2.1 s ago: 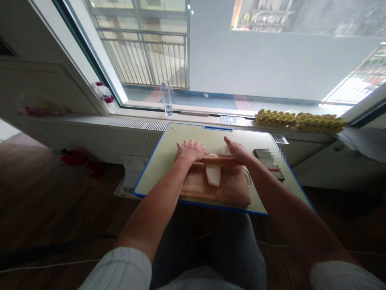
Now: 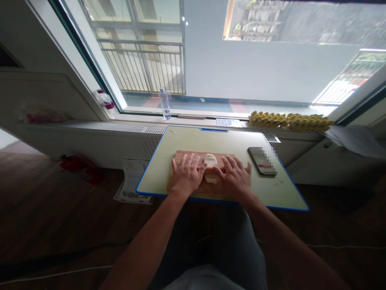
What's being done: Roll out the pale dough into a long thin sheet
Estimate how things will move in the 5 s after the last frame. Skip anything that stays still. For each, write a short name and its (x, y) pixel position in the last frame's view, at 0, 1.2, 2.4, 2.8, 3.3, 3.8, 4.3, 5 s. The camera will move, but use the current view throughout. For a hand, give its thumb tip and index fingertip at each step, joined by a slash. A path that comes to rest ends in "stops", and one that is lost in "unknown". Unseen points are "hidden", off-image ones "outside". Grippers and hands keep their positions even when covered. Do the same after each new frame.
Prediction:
wooden rolling pin: (210, 172) (210, 161) (210, 167) (210, 162) (210, 162) (210, 162) (210, 164) (211, 170)
left hand: (206, 164)/(200, 158) (203, 150)/(200, 149) (203, 159)/(200, 154) (204, 150)/(201, 150) (205, 151)/(203, 152) (204, 151)/(202, 153) (203, 152)/(199, 155) (204, 163)/(202, 157)
right hand: (217, 167)/(221, 158) (216, 152)/(220, 148) (218, 165)/(223, 156) (217, 153)/(221, 150) (216, 155)/(220, 159) (217, 155)/(220, 158) (216, 155)/(218, 158) (219, 169)/(223, 159)

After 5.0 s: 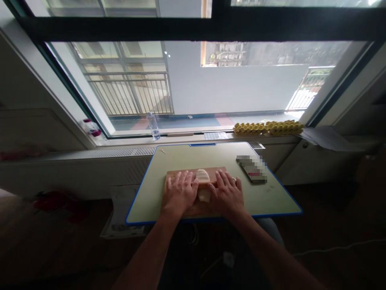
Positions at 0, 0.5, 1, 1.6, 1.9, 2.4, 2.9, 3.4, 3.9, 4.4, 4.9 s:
wooden rolling pin: (204, 186) (203, 182) (203, 173) (202, 178) (203, 182) (201, 170) (201, 172) (203, 180) (204, 184) (202, 174) (202, 174)
left hand: (196, 180)/(193, 173) (197, 175)/(193, 170) (196, 163)/(194, 164) (196, 168)/(194, 170) (197, 174)/(194, 170) (197, 157)/(194, 158) (198, 161)/(196, 159) (199, 174)/(195, 168) (200, 182)/(193, 171) (198, 166)/(194, 165) (195, 160)/(190, 160)
right hand: (211, 184)/(215, 173) (211, 177)/(214, 171) (207, 164)/(207, 163) (208, 170)/(211, 172) (210, 177)/(214, 169) (206, 160)/(207, 159) (205, 163)/(207, 163) (209, 178)/(214, 167) (211, 186)/(215, 173) (206, 168)/(209, 169) (205, 162)/(207, 159)

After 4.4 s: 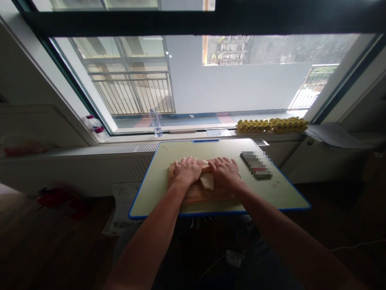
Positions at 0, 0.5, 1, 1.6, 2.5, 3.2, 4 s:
wooden rolling pin: (206, 169) (205, 169) (205, 172) (206, 183) (205, 172) (207, 185) (208, 185)
left hand: (202, 161)/(198, 160) (199, 155)/(193, 156) (198, 160)/(191, 156) (196, 176)/(193, 169) (197, 161)/(192, 156) (197, 180)/(192, 171) (199, 184)/(193, 175)
right hand: (210, 163)/(213, 164) (209, 157)/(210, 155) (211, 160)/(215, 154) (217, 175)/(222, 167) unknown

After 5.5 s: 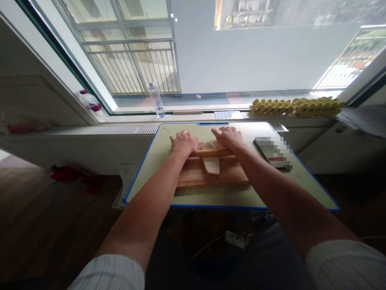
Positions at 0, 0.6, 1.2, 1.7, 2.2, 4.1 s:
wooden rolling pin: (208, 153) (209, 154) (211, 161) (213, 166) (214, 176) (212, 165)
left hand: (197, 137)/(194, 137) (201, 140)/(196, 137) (201, 147)/(198, 146) (200, 155)/(197, 148) (202, 167)/(198, 157) (198, 145)/(196, 147)
right hand: (213, 129)/(219, 131) (217, 133)/(222, 135) (220, 141)/(225, 141) (221, 149)/(228, 144) unknown

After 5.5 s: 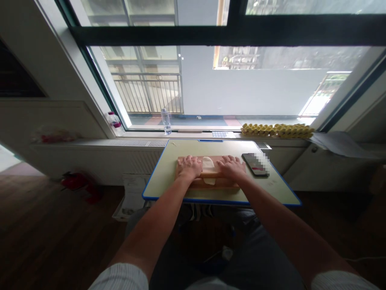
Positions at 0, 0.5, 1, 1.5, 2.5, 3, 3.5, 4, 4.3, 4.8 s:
wooden rolling pin: (210, 175) (211, 181) (210, 174) (210, 174) (208, 167) (207, 164) (208, 166) (208, 170) (208, 174) (208, 178)
left hand: (200, 160)/(197, 162) (202, 171)/(198, 167) (200, 160)/(198, 161) (201, 162)/(199, 164) (200, 153)/(197, 154) (198, 147)/(194, 149) (200, 152)/(196, 153) (200, 160)/(197, 159) (199, 166)/(197, 163) (200, 173)/(196, 166)
right hand: (219, 161)/(221, 158) (221, 170)/(224, 163) unknown

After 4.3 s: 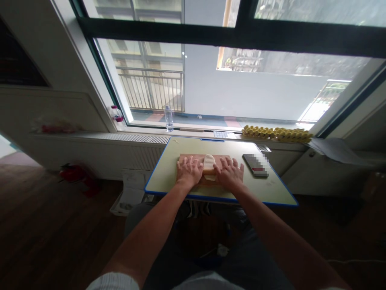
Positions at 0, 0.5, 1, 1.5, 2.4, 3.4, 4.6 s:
wooden rolling pin: (209, 172) (210, 176) (210, 180) (210, 178) (209, 167) (208, 159) (209, 166)
left hand: (202, 164)/(199, 161) (202, 171)/(198, 164) (201, 179)/(197, 166) (202, 174)/(197, 164) (202, 157)/(198, 156) (200, 142)/(197, 143) (203, 156)/(199, 157)
right hand: (215, 166)/(220, 159) (218, 173)/(224, 165) (219, 185)/(225, 172) (218, 179)/(224, 169) (212, 158)/(215, 154) (211, 143)/(217, 149) (214, 158)/(219, 157)

